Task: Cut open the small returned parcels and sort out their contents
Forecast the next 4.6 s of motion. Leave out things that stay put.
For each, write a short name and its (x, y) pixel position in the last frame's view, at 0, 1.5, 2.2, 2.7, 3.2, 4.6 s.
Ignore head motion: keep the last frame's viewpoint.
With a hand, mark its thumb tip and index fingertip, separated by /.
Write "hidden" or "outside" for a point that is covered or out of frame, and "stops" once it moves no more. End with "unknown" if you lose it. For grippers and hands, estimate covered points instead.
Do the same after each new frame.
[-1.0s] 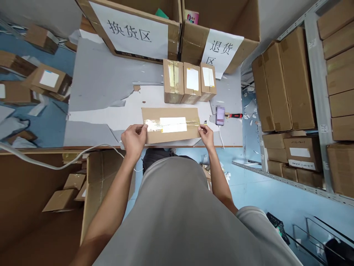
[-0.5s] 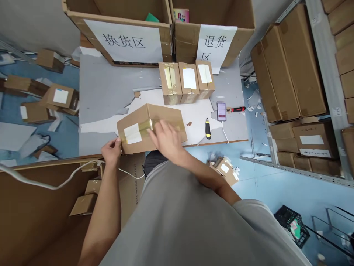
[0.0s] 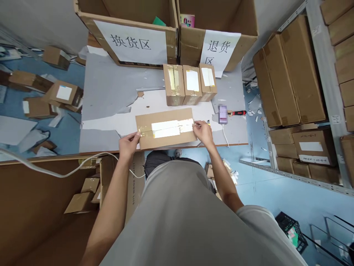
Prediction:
long taped cardboard parcel with white label: (166, 128) (169, 130) (169, 130) (173, 127) (176, 127) (175, 124)
black and yellow utility knife: (209, 122) (209, 122) (209, 122) (204, 125) (182, 111) (148, 118)
row of three small taped parcels: (190, 83) (187, 81) (175, 80) (175, 76) stops
left hand: (140, 132)/(140, 134) (172, 94)/(165, 92) unknown
right hand: (191, 125)/(190, 123) (205, 87)/(207, 88) (198, 93)/(203, 93) (205, 131)/(209, 127) (192, 109)/(194, 111) (164, 123)/(162, 124)

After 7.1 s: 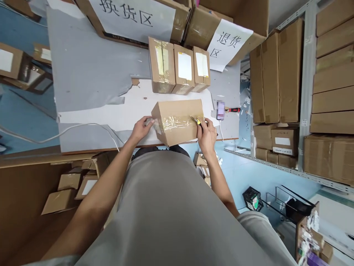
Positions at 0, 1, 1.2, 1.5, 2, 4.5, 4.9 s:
black and yellow utility knife: (199, 124) (161, 127) (160, 127) (158, 126) (158, 126) hidden (208, 140)
left hand: (155, 119)/(152, 118) (160, 111)/(155, 104) (160, 111)/(155, 104) (160, 111)/(155, 104) (159, 111)/(155, 105) (158, 111)/(151, 108) (185, 116)/(187, 108)
right hand: (200, 126)/(196, 118) (158, 130)/(159, 123) (158, 130)/(159, 125) stops

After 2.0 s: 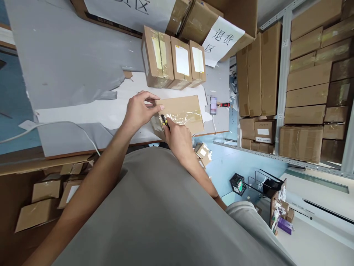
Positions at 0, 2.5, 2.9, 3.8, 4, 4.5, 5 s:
black and yellow utility knife: (165, 122) hidden (209, 133) (200, 117) stops
left hand: (163, 107)/(159, 100) (163, 107)/(154, 103) (190, 112)/(191, 104) (198, 114)/(198, 111) stops

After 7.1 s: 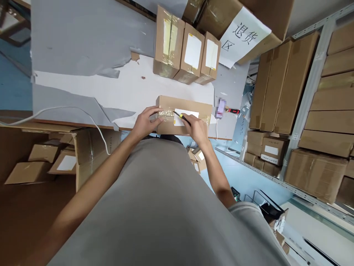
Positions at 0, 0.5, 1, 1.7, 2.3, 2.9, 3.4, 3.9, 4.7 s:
long taped cardboard parcel with white label: (184, 116) (182, 116) (183, 117) (182, 116) (178, 116) (175, 111) stops
black and yellow utility knife: (183, 118) (171, 118) (194, 118) (213, 120) (205, 125) (213, 115) (203, 110) (183, 115) (160, 112)
left hand: (164, 119)/(163, 111) (164, 118)/(164, 111) (163, 118)/(162, 111) (167, 116)/(158, 110) (162, 112)/(151, 109) (144, 110)/(140, 105) (152, 96)/(152, 88) (161, 96)/(163, 88) (164, 97)/(164, 90)
right hand: (183, 119)/(180, 114) (174, 119)/(170, 116) (196, 119)/(193, 119) (216, 121)/(210, 120) (205, 120)/(202, 121) (212, 113)/(206, 114) (202, 110)/(200, 104) (180, 114)/(180, 108) (157, 116)/(158, 118)

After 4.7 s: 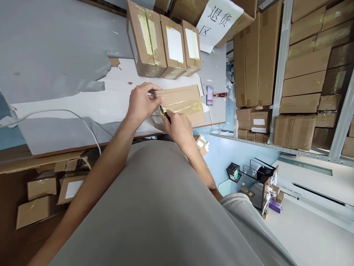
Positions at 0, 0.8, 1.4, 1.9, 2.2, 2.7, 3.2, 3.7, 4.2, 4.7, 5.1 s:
long taped cardboard parcel with white label: (178, 108) (172, 108) (161, 107) (159, 107) (160, 109) (164, 109) (175, 109) (165, 108) (165, 110) (167, 110) (171, 107)
black and yellow utility knife: (165, 114) (225, 114) (236, 96) (235, 95) (231, 95) (230, 102) (205, 105) (230, 99) (229, 104) (223, 109) (221, 102)
left hand: (165, 98)/(162, 92) (177, 98)/(175, 85) (200, 106)/(198, 102) (198, 106)/(197, 102) (197, 106)/(197, 102) (198, 106)/(198, 101) (178, 100)/(173, 89) (198, 109)/(201, 98) (199, 110)/(200, 100) (199, 109)/(200, 100) (193, 105)/(189, 90)
right hand: (165, 118)/(165, 120) (203, 121)/(199, 117) (201, 108)/(195, 101) (201, 108)/(197, 102) (203, 110)/(198, 106) (207, 113)/(203, 108) (199, 109)/(199, 106) (207, 107)/(203, 98) (204, 111)/(199, 104) (204, 118)/(200, 115) (211, 107)/(212, 102)

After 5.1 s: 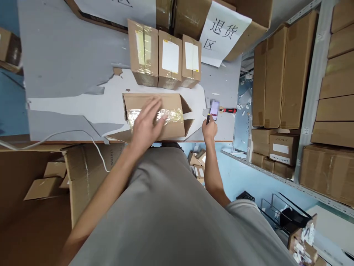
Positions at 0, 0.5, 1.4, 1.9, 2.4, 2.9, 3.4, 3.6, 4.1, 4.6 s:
long taped cardboard parcel with white label: (155, 117) (157, 117) (174, 113) (147, 116) (149, 117) (151, 112) (150, 112) (150, 112) (148, 115) (146, 114)
black and yellow utility knife: (209, 118) (207, 119) (201, 120) stops
right hand: (207, 122)/(211, 117) (194, 114)/(201, 107) (209, 115)/(206, 114) unknown

